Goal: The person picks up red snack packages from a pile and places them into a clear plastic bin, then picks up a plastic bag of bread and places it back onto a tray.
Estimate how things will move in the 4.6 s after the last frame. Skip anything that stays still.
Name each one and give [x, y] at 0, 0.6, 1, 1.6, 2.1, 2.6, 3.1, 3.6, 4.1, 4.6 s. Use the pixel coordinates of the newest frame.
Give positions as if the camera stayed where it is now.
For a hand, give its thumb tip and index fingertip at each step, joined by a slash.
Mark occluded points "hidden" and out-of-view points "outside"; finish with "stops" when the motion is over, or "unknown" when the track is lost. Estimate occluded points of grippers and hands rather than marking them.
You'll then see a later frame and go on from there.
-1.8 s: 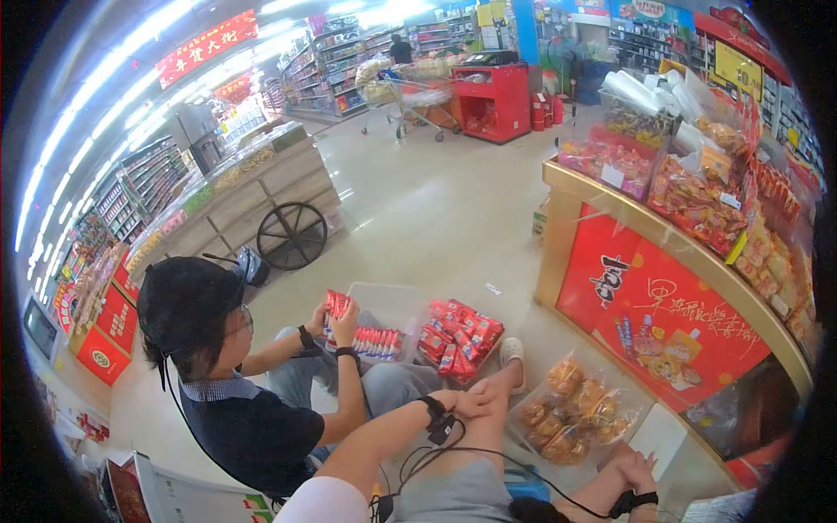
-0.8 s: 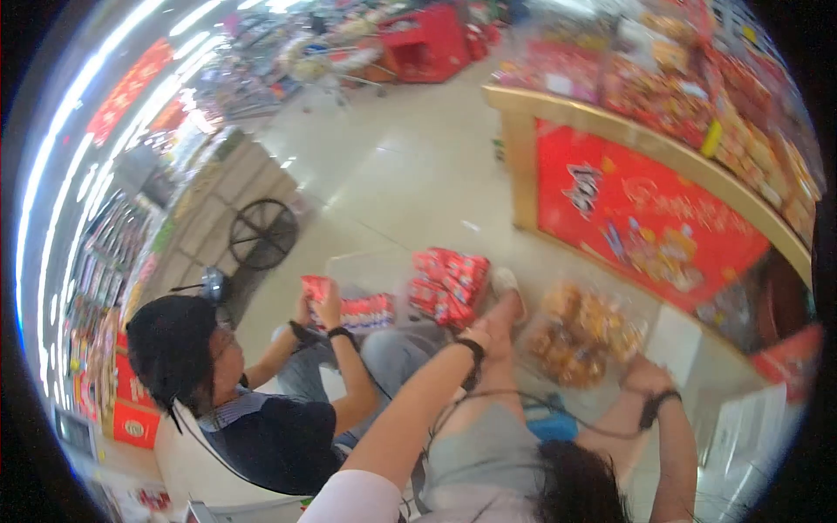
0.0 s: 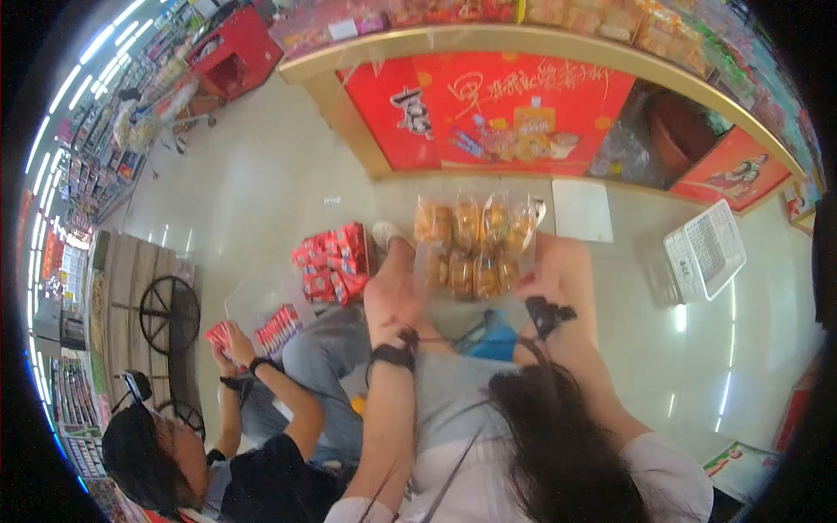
left hand: [389, 274]/[405, 270] [364, 277]/[379, 271] [374, 276]/[375, 262] [329, 298]/[331, 282] [337, 294]/[333, 287] [335, 294]/[334, 285] [336, 292]/[337, 283] [335, 293]/[342, 275] [341, 288]/[336, 280] [340, 292]/[333, 284]
right hand: [528, 262]/[526, 265] [513, 260]/[514, 265] [508, 256]/[509, 261] [513, 257]/[514, 261] [507, 261]/[509, 264] stops

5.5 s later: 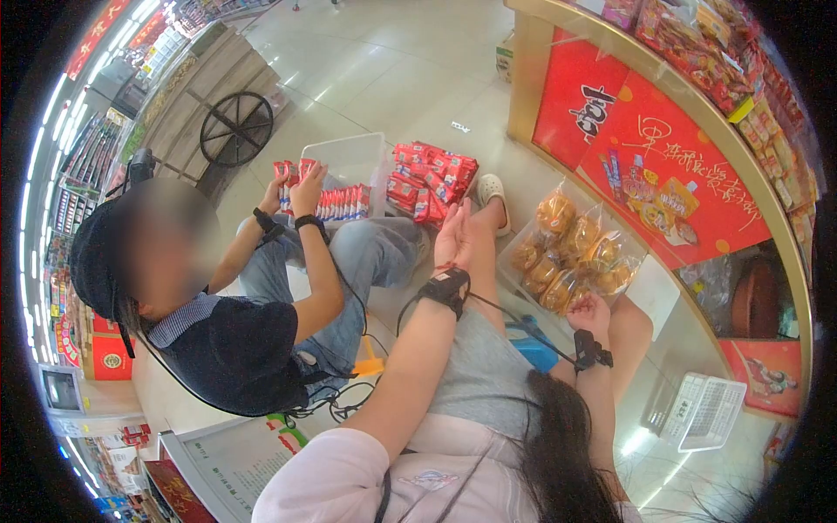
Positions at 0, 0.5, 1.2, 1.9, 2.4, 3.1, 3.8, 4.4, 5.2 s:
left hand: [456, 212]/[452, 201] [460, 210]/[462, 198] [448, 208]/[458, 203] [447, 210]/[454, 204] [459, 212]/[459, 204] [474, 226]/[484, 226] [475, 224]/[482, 223] [465, 222]/[474, 213] [477, 218]/[489, 213]
right hand: [590, 293]/[590, 296] [592, 293]/[591, 294] [591, 293]/[591, 295] [591, 293]/[590, 295] [589, 293]/[590, 297] [610, 304]/[612, 298] [613, 315]/[623, 315] [600, 296]/[599, 299] [603, 294]/[599, 295]

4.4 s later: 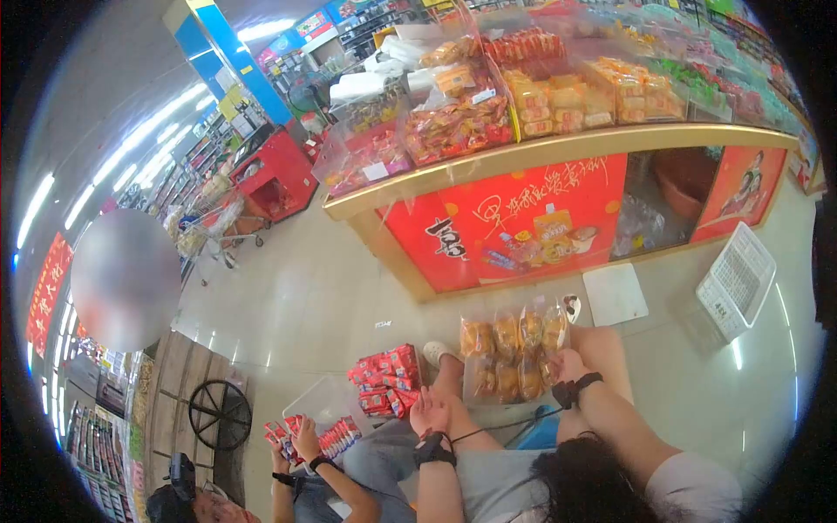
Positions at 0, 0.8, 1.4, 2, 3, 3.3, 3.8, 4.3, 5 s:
right hand: [556, 353]/[556, 356] [554, 351]/[553, 354] [551, 371]/[555, 365] [564, 340]/[560, 350] [561, 340]/[552, 346] [561, 341]/[553, 346] [554, 346]/[549, 347] [558, 345]/[550, 345] [565, 342]/[560, 344]

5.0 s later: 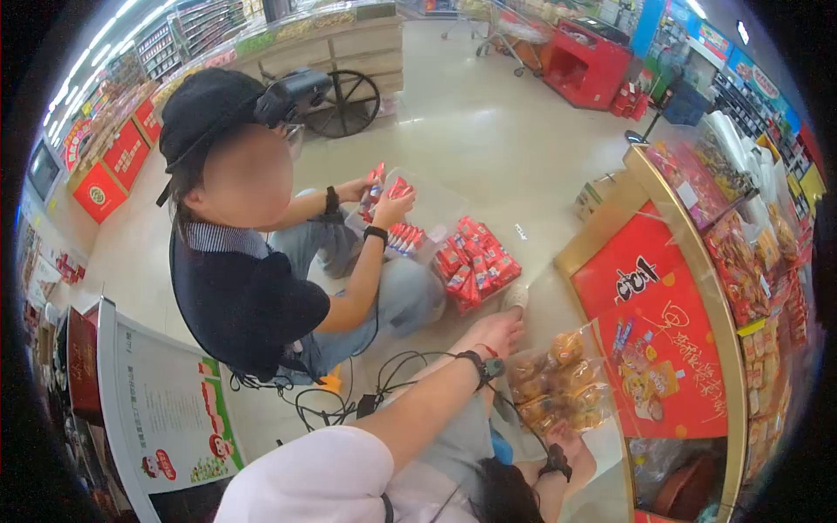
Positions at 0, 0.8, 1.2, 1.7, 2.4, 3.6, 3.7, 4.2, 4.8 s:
right hand: [574, 431]/[570, 427] [577, 433]/[569, 420] [585, 428]/[571, 412] [573, 429]/[571, 421] [563, 427]/[562, 432] [561, 428]/[562, 425] [561, 427]/[562, 425] [561, 428]/[564, 424] [555, 422]/[550, 426]

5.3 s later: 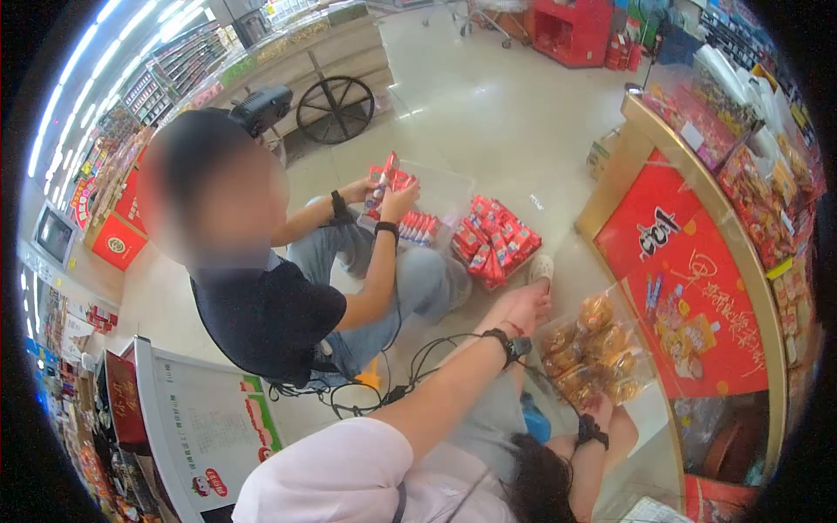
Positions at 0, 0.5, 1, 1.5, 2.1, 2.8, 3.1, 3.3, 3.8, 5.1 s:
black cable: [549, 384] [549, 384] [549, 384] [549, 384] [549, 384] [549, 384] [549, 384] [549, 384] [521, 429] [580, 360]
left hand: [545, 295]/[552, 292] [543, 293]/[551, 292] [540, 293]/[551, 294] [540, 294]/[548, 294] [540, 295]/[547, 294] [538, 291]/[547, 294] [484, 263]/[499, 262] [480, 304]/[488, 301] [472, 386]/[470, 384] [518, 357]/[522, 363]
right hand: [601, 390]/[599, 394] [602, 388]/[600, 392] [602, 390]/[601, 395] [607, 387]/[600, 394] [604, 391]/[598, 396] [621, 400]/[621, 397] [640, 445]/[644, 442] [619, 465]/[626, 463] [623, 510]/[618, 498] [590, 405]/[575, 412]

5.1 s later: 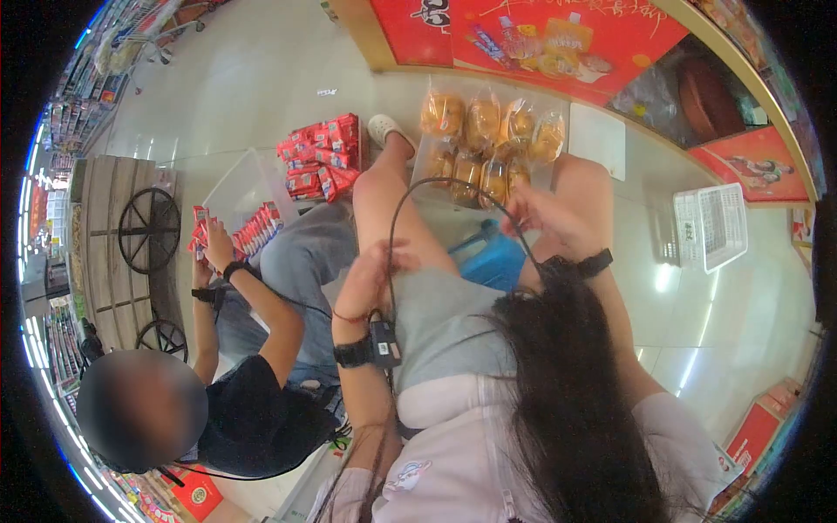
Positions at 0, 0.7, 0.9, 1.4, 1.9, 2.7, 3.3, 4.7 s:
black cable: [451, 180] [480, 141] [474, 139] [457, 141] [453, 170] [477, 179] [473, 169] [456, 163]
left hand: [389, 248]/[404, 244] [432, 154]/[431, 156] [447, 188]/[440, 188] [448, 172]/[447, 177] [466, 185]/[469, 200] [479, 215]/[479, 193] [468, 181]/[475, 180] [457, 165]/[474, 173]
right hand: [511, 206]/[508, 224] [567, 205]/[514, 187] [548, 157]/[512, 152] [470, 201]/[465, 194] [472, 199]/[471, 206] [467, 196]/[472, 199] [491, 175]/[488, 167] [491, 165]/[481, 173]

